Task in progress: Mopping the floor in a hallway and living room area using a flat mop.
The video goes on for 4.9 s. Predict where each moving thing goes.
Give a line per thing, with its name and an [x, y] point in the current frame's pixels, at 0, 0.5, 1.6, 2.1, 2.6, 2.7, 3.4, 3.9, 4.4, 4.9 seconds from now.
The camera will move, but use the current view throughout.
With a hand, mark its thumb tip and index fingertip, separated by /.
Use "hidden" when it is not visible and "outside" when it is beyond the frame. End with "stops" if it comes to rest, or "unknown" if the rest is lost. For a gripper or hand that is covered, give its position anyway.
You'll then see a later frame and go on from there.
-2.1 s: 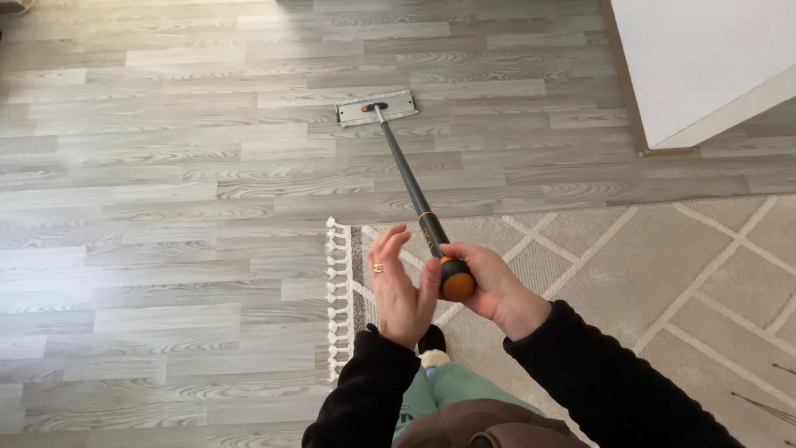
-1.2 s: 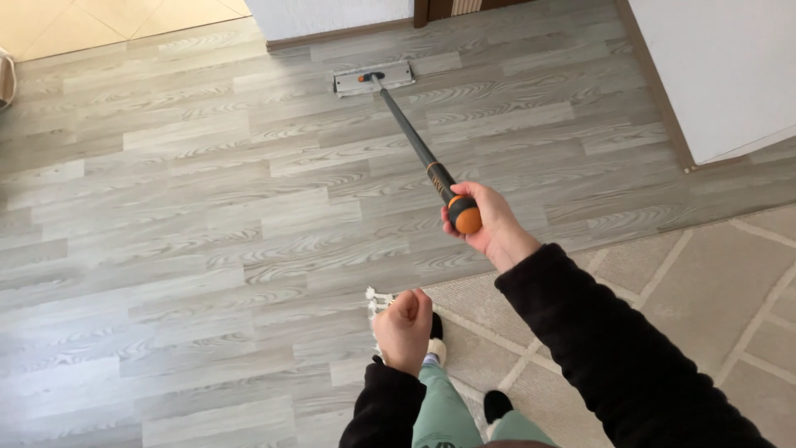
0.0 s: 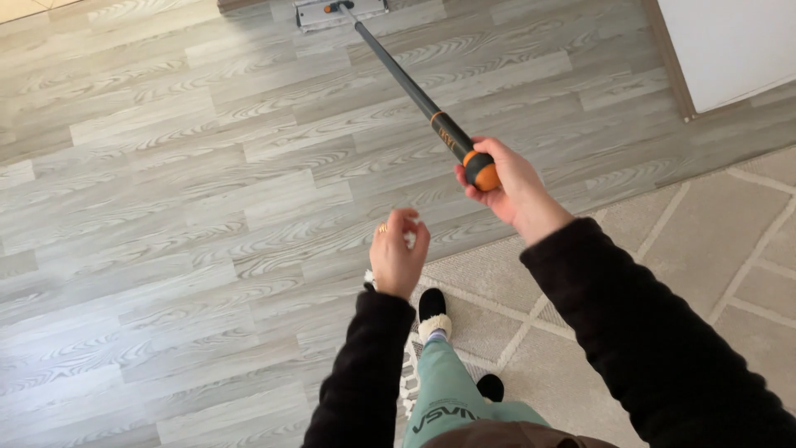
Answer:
flat mop with dark gray and orange handle: [400, 77] [502, 184] [581, 373] [618, 421] [625, 357] [614, 327] [527, 91] outside outside [521, 17]
left hand: [422, 229]/[415, 219] [455, 206]/[450, 165] [612, 412]/[635, 406] outside [610, 353]/[625, 350] [584, 325]/[611, 324] [520, 158]/[530, 132] [492, 84]/[503, 50] [480, 70]/[493, 37] [492, 91]/[509, 59]
right hand: [472, 143]/[471, 145] [593, 276]/[590, 254] unknown

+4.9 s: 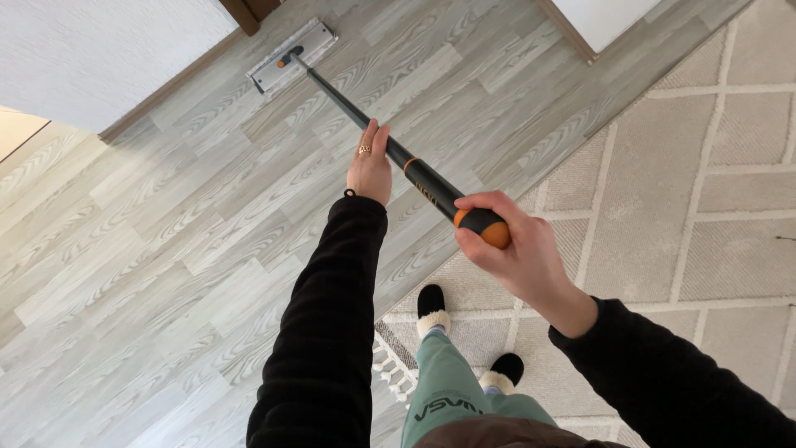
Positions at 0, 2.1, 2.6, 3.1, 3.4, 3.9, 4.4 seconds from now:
flat mop with dark gray and orange handle: [361, 119] [619, 400] [630, 400] [609, 359] [606, 343] [515, 190] [427, 77]
left hand: [382, 160]/[384, 128] outside/[673, 440] [683, 446]/[690, 436] [652, 393]/[657, 389] [603, 332]/[608, 324] [521, 211]/[524, 200] [441, 123]/[445, 107]

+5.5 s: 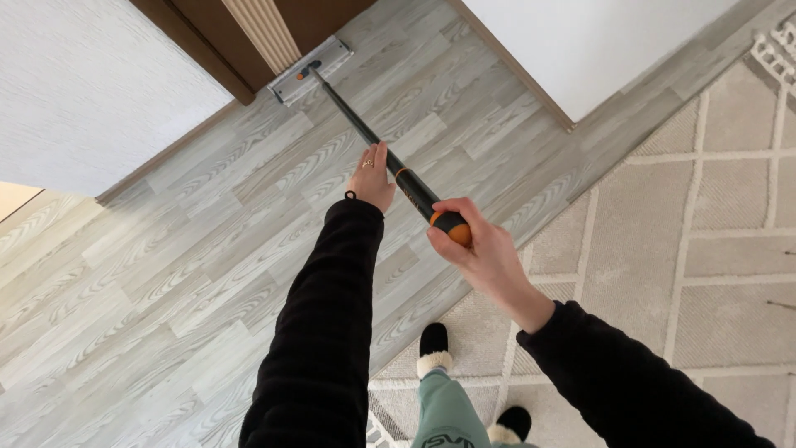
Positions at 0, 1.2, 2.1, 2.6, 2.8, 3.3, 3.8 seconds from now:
flat mop with dark gray and orange handle: [366, 132] [546, 298] [637, 387] [648, 397] [615, 363] [552, 309] [476, 256]
left hand: [393, 184]/[383, 143] [493, 255]/[499, 248] [685, 419]/[688, 414] [707, 442]/[711, 435] [661, 399]/[668, 397] [523, 295]/[533, 291] [457, 271]/[459, 245]
right hand: [429, 231]/[436, 211] outside unknown

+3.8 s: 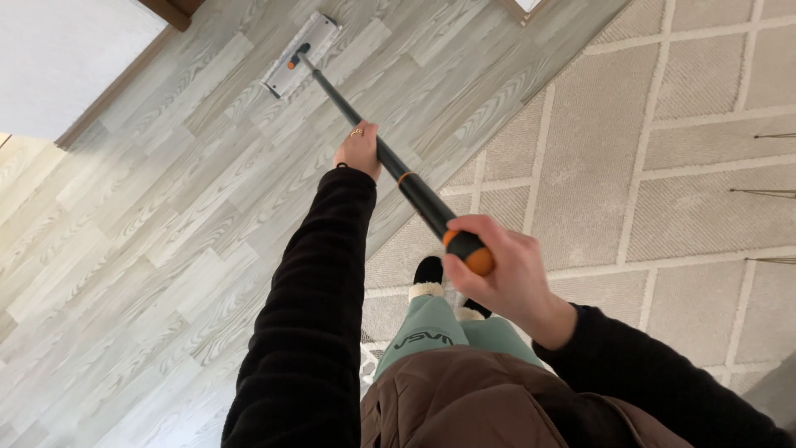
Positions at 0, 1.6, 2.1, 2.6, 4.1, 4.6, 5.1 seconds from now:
flat mop with dark gray and orange handle: [353, 118] [609, 267] [619, 244] [581, 184] outside outside outside
left hand: [374, 160]/[374, 132] [692, 294]/[689, 281] [698, 272]/[694, 260] [629, 190]/[618, 190] [399, 20]/outside [383, 4]/outside [411, 33]/outside

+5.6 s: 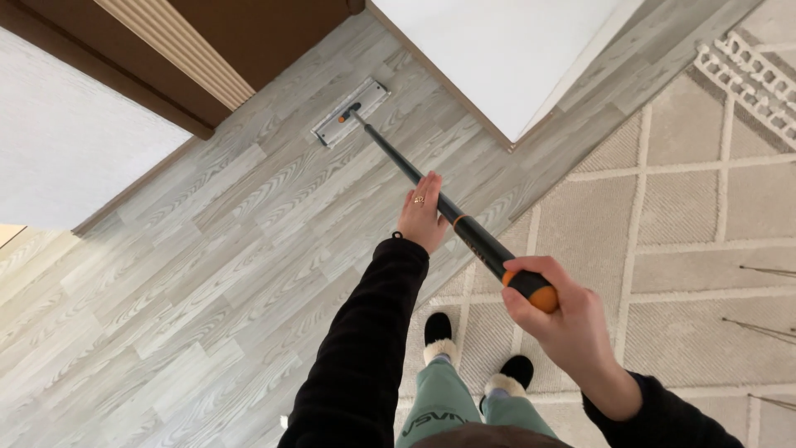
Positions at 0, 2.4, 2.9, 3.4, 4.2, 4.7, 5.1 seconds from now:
flat mop with dark gray and orange handle: [410, 172] [586, 237] [514, 129] [437, 53] [395, 30] [397, 42] [401, 40]
left hand: [445, 211]/[438, 179] [591, 260]/[608, 254] [535, 172]/[544, 159] [460, 106]/[460, 82] [415, 90]/[414, 70] [424, 103]/[417, 79] [427, 101]/[421, 77]
right hand: [508, 293]/[508, 274] outside [785, 224]/[753, 213] [553, 108]/[545, 99] [470, 88]/[470, 82] [476, 106]/[476, 101] [483, 104]/[483, 100]

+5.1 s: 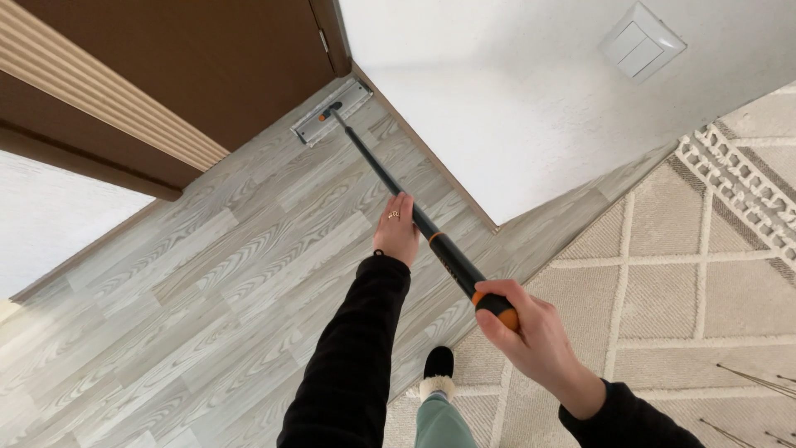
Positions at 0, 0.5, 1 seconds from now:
flat mop with dark gray and orange handle: [389, 183] [389, 184] [428, 217]
left hand: [415, 220]/[410, 198] [415, 223]/[407, 199] [442, 239]/[445, 220]
right hand: [480, 313]/[480, 296] [477, 314]/[476, 296] [568, 386]/[557, 361]

